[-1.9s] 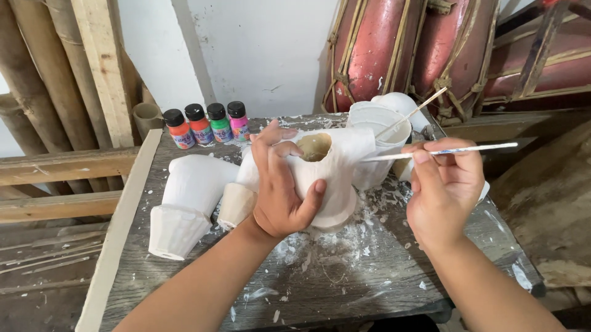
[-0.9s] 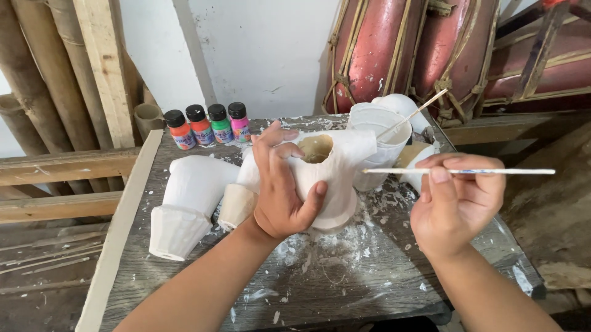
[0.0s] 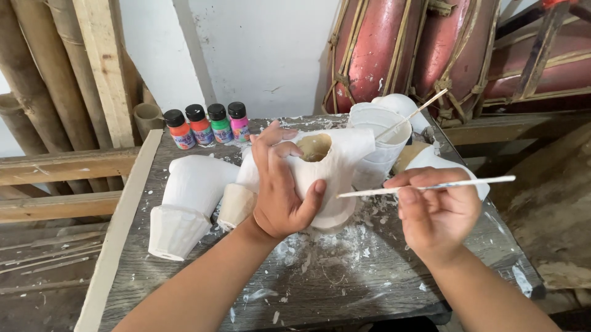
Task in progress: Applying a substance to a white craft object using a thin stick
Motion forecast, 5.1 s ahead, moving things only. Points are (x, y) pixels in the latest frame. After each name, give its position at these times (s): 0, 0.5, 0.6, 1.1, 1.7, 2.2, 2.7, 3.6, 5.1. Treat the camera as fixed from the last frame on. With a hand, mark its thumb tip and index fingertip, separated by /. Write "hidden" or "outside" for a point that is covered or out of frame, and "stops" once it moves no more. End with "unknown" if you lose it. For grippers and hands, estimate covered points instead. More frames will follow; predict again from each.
thin white paintbrush: (427, 187) (424, 192) (431, 180) (443, 175) (422, 188) (425, 181) (440, 165) (417, 115) hidden
right hand: (406, 192)/(417, 185) (402, 194)/(417, 191) (410, 182)/(422, 176) (422, 174)/(438, 172) (403, 191)/(416, 185) (404, 184)/(412, 179) (420, 167)/(432, 165) (417, 120)/(407, 120) (391, 137)/(386, 130)

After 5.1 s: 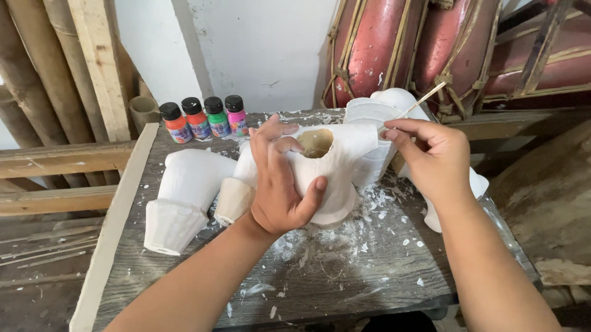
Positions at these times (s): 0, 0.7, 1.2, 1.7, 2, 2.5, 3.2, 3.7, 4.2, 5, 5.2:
thin white paintbrush: hidden hidden hidden (389, 129) (429, 119) (435, 122) (415, 163) (405, 156) (407, 158) (418, 150) (407, 158)
left hand: (326, 182)/(299, 153) (327, 182)/(300, 155) (327, 183)/(301, 155) (327, 184)/(301, 153) (319, 178)/(300, 148) (315, 173)/(295, 146) stops
right hand: (392, 130)/(387, 123) (394, 132)/(390, 124) (395, 132)/(391, 124) (393, 134)/(389, 126) (453, 109)/(455, 108) (499, 104)/(503, 101) (482, 130)/(482, 133) (460, 128)/(463, 130) (465, 129)/(470, 132) (482, 123)/(484, 130) (463, 134)/(472, 136)

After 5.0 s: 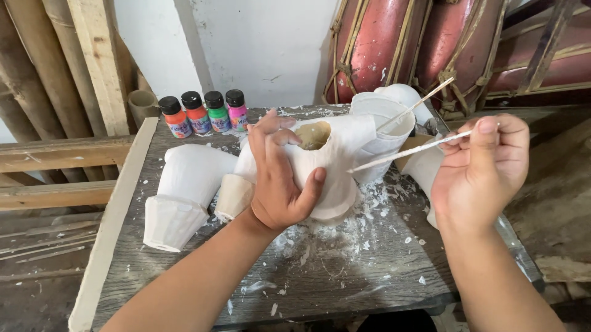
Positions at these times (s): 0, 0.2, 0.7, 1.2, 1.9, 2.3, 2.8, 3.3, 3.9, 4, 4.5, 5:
thin white paintbrush: (423, 148) (411, 156) (418, 150) (422, 149) (412, 155) (409, 158) (441, 153) (427, 146) (426, 148) (427, 155) (423, 164) (426, 161)
left hand: (319, 171)/(299, 144) (319, 170)/(299, 143) (319, 170)/(299, 143) (320, 172)/(300, 144) (319, 170)/(300, 143) (319, 171)/(299, 143) (317, 173)/(300, 146) (314, 168)/(299, 141) (306, 166)/(302, 147) (300, 166)/(302, 146) (302, 166)/(303, 151) (298, 163)/(303, 150)
right hand: (489, 121)/(491, 128) (470, 133)/(479, 134) (479, 127)/(487, 131) (487, 124)/(492, 129) (476, 136)/(484, 139) (470, 135)/(479, 139) (531, 131)/(518, 131) (469, 133)/(467, 117) (441, 154)/(440, 128) (437, 156)/(439, 141) (421, 162)/(435, 161) (420, 155)/(437, 156)

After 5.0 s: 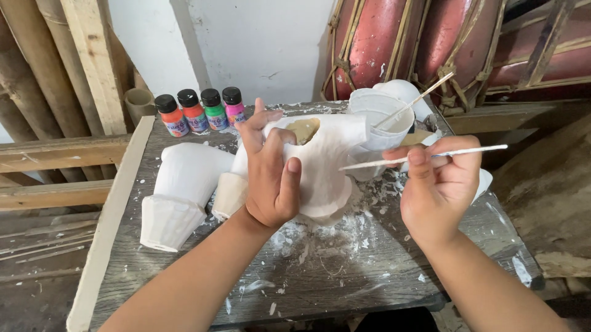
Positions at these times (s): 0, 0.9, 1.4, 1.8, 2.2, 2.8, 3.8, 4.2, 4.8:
thin white paintbrush: (423, 158) (431, 157) (429, 154) (425, 150) (429, 150) (434, 157) (421, 166) (429, 167) (405, 184)
right hand: (417, 151)/(434, 152) (422, 151)/(437, 154) (425, 147)/(438, 150) (421, 145)/(435, 146) (427, 146)/(440, 147) (435, 151)/(448, 151) (417, 163)/(434, 161) (426, 161)/(441, 162) (398, 182)/(415, 182)

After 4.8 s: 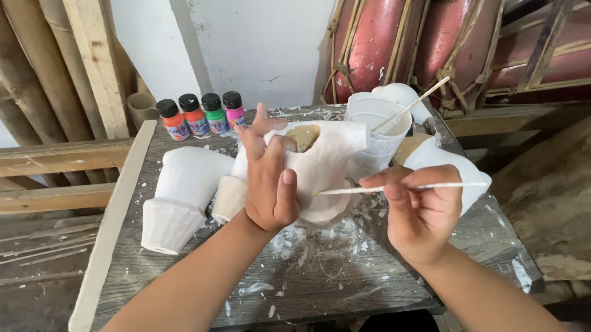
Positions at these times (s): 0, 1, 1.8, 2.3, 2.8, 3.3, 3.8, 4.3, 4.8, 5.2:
thin white paintbrush: (401, 188) (421, 173) (419, 173) (419, 168) (418, 160) (425, 159) (429, 157) (436, 165) (451, 160) (460, 116)
left hand: (287, 173)/(298, 150) (286, 172)/(295, 156) (287, 172)/(297, 154) (287, 172)/(298, 151) (289, 172)/(291, 155) (288, 170)/(296, 154) (287, 168)/(296, 151) (287, 172)/(294, 155) (288, 172)/(295, 152) (297, 180)/(309, 151)
right hand: (394, 187)/(410, 186) (409, 169)/(427, 169) (412, 165)/(429, 166) (410, 165)/(426, 164) (412, 156)/(422, 154) (418, 155)/(431, 150) (421, 152)/(434, 152) (431, 160)/(446, 157) (451, 154)/(473, 149) (447, 101)/(567, 101)

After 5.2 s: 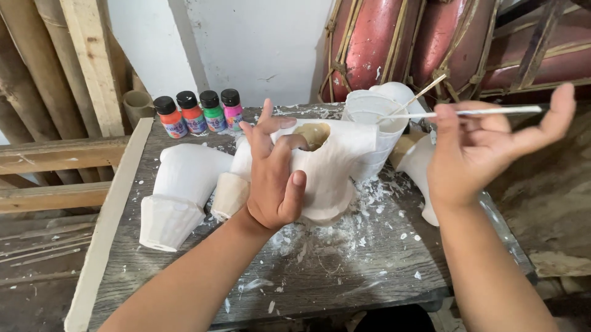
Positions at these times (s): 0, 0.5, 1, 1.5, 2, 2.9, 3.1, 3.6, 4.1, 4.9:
white hollow puppet torso: (325, 166) (331, 169) (335, 173) (334, 173) stops
thin white paintbrush: (458, 113) (408, 111) (416, 128) (414, 131) (411, 132) hidden hidden hidden hidden hidden
left hand: (300, 174)/(310, 146) (302, 185)/(312, 142) (307, 189)/(318, 146) (311, 187)/(319, 147) (313, 183)/(317, 146) (311, 183)/(313, 147) (311, 183)/(314, 148) (311, 180)/(316, 145) stops
right hand: (446, 99)/(562, 98) (381, 113)/(374, 99) (381, 126)/(383, 118) (386, 120)/(385, 115) (386, 124)/(386, 118) (395, 121)/(393, 116) (388, 126)/(387, 121) (394, 128)/(387, 123) (396, 120)/(394, 121) (394, 120)/(392, 120)

